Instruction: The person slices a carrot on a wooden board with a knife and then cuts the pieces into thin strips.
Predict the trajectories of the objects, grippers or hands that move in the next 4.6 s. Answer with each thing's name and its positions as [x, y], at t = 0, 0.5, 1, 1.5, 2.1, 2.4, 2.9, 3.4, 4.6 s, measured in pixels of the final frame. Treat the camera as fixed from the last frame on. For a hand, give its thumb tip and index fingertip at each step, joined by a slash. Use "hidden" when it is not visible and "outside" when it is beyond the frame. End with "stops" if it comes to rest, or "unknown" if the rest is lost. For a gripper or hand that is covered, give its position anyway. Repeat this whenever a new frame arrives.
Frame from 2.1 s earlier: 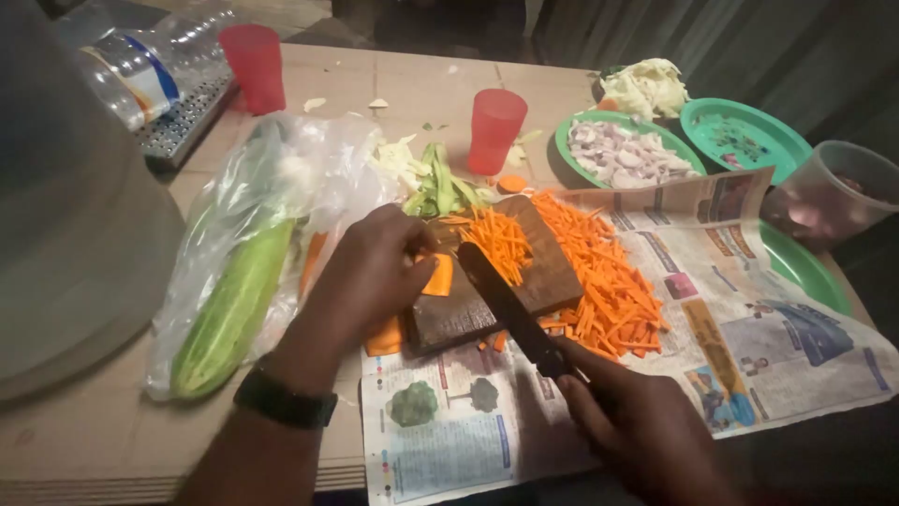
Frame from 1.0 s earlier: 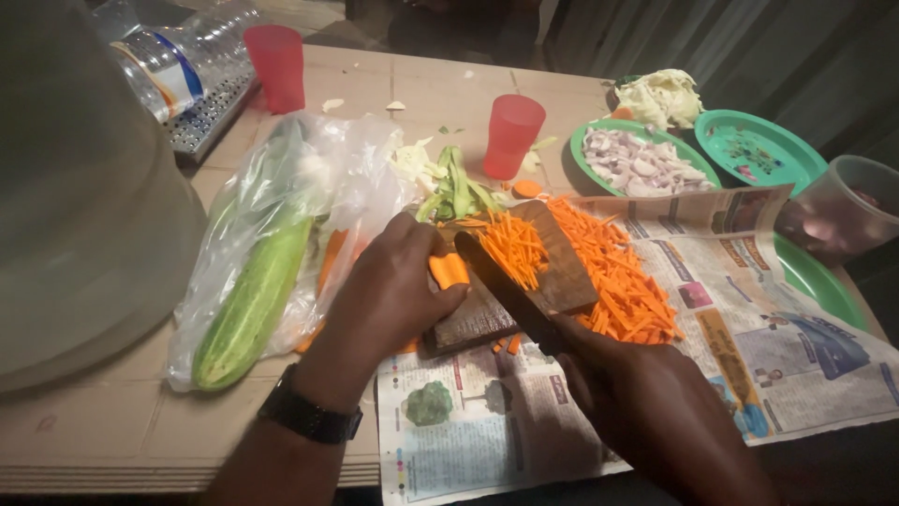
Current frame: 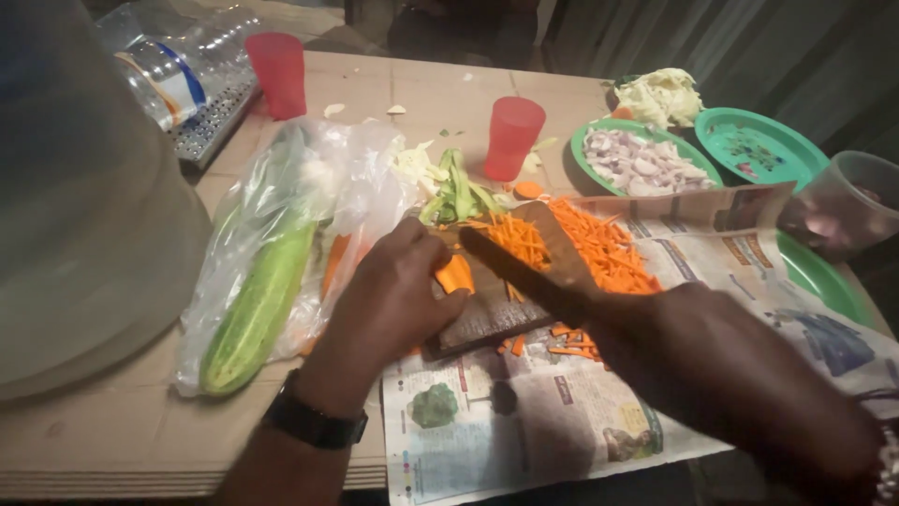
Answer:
dark kitchen knife: [531, 282] [519, 289] [564, 269] [522, 286] [568, 290] [530, 280] [521, 286] [515, 290] [533, 303]
right hand: [592, 329]/[538, 264] [587, 337]/[558, 309] [674, 329]/[577, 276] [598, 337]/[545, 285] [681, 349]/[590, 294] [600, 332]/[548, 274] [588, 332]/[543, 285] [590, 341]/[538, 287] [634, 368]/[559, 292]

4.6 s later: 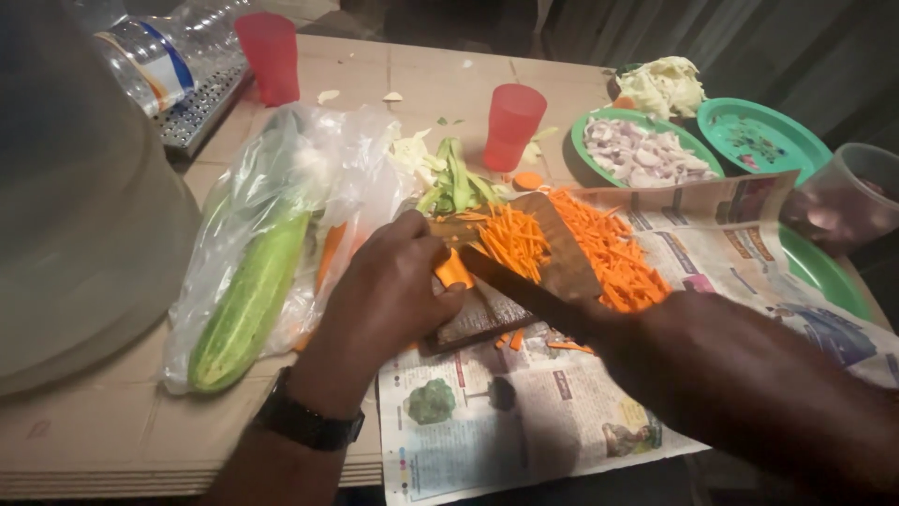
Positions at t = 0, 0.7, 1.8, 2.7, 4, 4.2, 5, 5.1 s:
dark kitchen knife: [534, 298] [519, 285] [550, 289] [512, 285] [512, 291] [511, 289] [543, 314] [565, 326]
right hand: [636, 366]/[560, 287] [605, 337]/[545, 290] [663, 364]/[569, 275] [595, 343]/[552, 300] [573, 357]/[535, 302] [570, 354]/[525, 289] [638, 393]/[604, 346] [688, 440]/[617, 341]

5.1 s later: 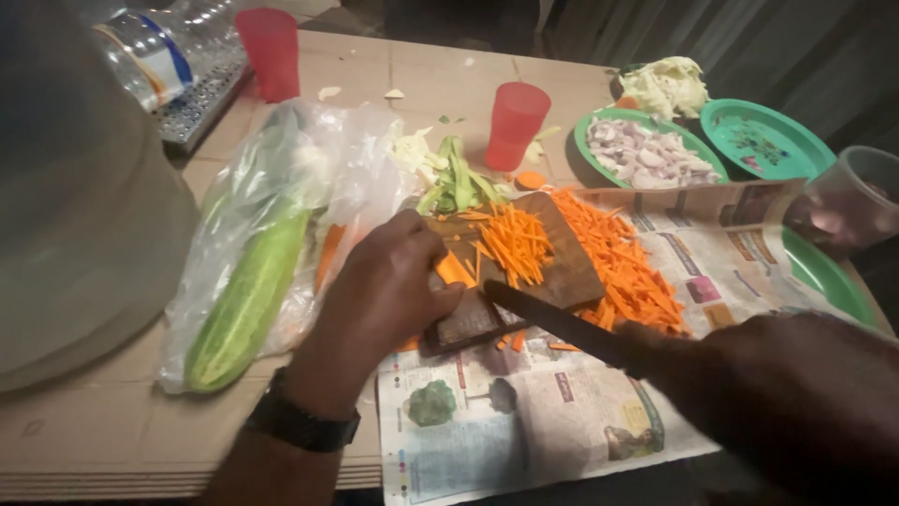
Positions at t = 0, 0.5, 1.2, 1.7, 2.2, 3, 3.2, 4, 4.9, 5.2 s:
dark kitchen knife: [565, 326] [517, 289] [511, 287] [500, 287] [575, 291] [523, 300] [567, 331] [508, 298] [532, 320] [571, 282]
right hand: [688, 439]/[616, 341] [599, 343]/[539, 276] [589, 356]/[547, 301] [565, 348]/[524, 302] [662, 360]/[607, 295] [614, 374]/[546, 295] [687, 412]/[622, 353] [575, 364]/[544, 312] [635, 402]/[586, 345] [671, 365]/[593, 278]

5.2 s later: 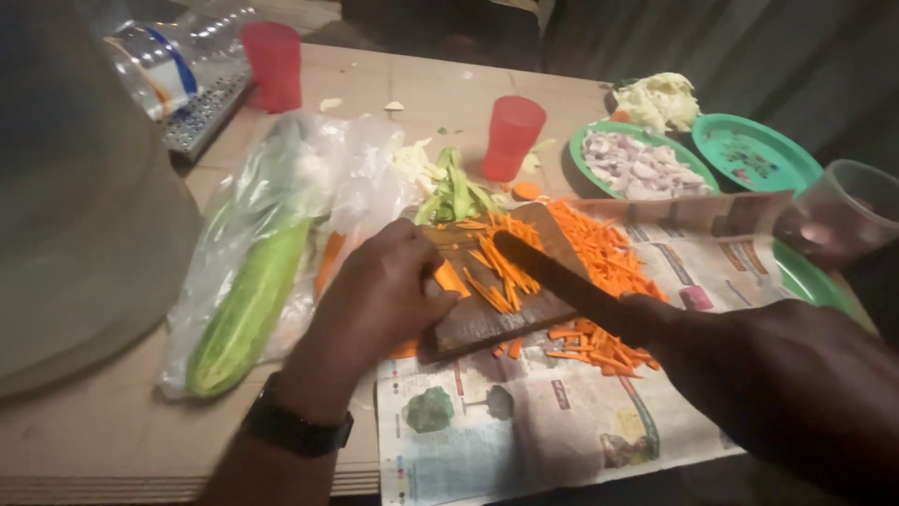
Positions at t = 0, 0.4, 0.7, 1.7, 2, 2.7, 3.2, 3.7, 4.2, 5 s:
dark kitchen knife: [569, 287] [507, 304] [504, 301] [525, 285] [506, 298] [551, 331] [513, 297] [502, 299] stops
right hand: [667, 368]/[591, 283] [583, 374]/[535, 307] [570, 371]/[533, 306] [607, 358]/[563, 297] [582, 369]/[547, 320] [650, 403]/[622, 369] [581, 361]/[535, 304] [567, 365]/[532, 308] [578, 369]/[558, 336] [567, 377]/[549, 340]

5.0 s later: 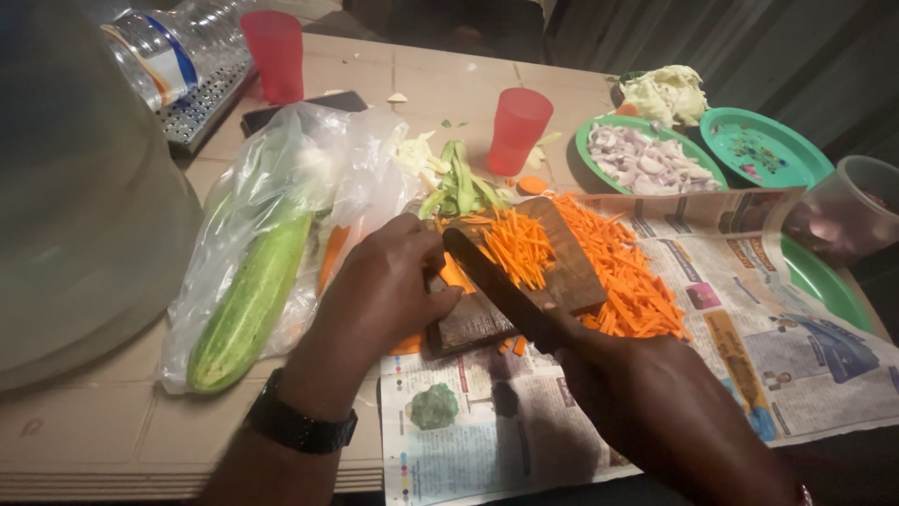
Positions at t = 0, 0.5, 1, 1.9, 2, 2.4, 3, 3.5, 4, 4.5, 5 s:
dark kitchen knife: [506, 295] [505, 295] [510, 300] [507, 299] [506, 298] [504, 300] [567, 339] [505, 296] [497, 289] [570, 317] [503, 298]
right hand: [570, 373]/[551, 336] [571, 374]/[546, 327] [587, 375]/[571, 338] [568, 382]/[546, 321] [574, 387]/[548, 323] [571, 377]/[536, 319] [677, 397]/[629, 355] [583, 376]/[560, 331] [564, 361]/[539, 327] [662, 390]/[608, 329] [567, 377]/[547, 333]

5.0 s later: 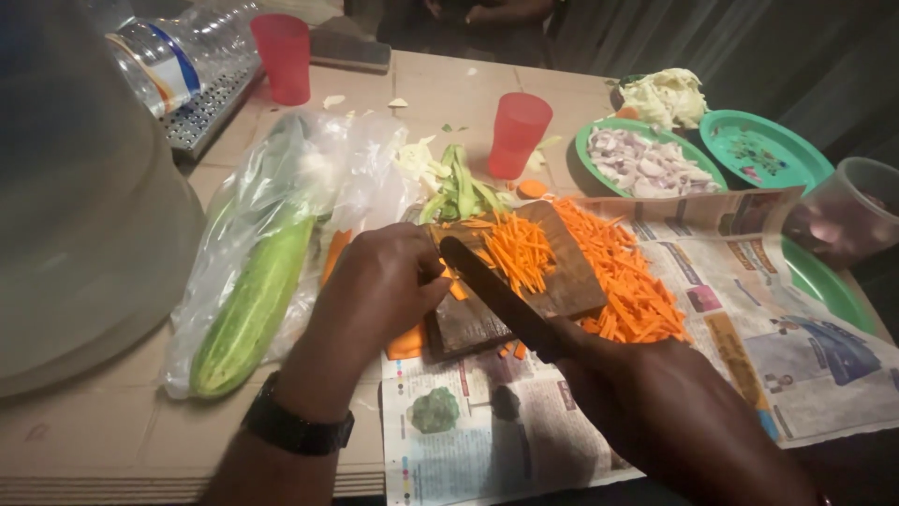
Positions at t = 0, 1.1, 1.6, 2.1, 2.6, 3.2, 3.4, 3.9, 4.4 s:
dark kitchen knife: [504, 302] [515, 300] [502, 299] [543, 340] [520, 297] [502, 303] stops
right hand: [569, 380]/[548, 336] [588, 374]/[542, 291] [564, 363]/[531, 309] [654, 419]/[599, 365] [594, 377]/[574, 328] [571, 378]/[544, 330] [571, 376]/[545, 338] [570, 376]/[545, 335] [565, 377]/[554, 365]

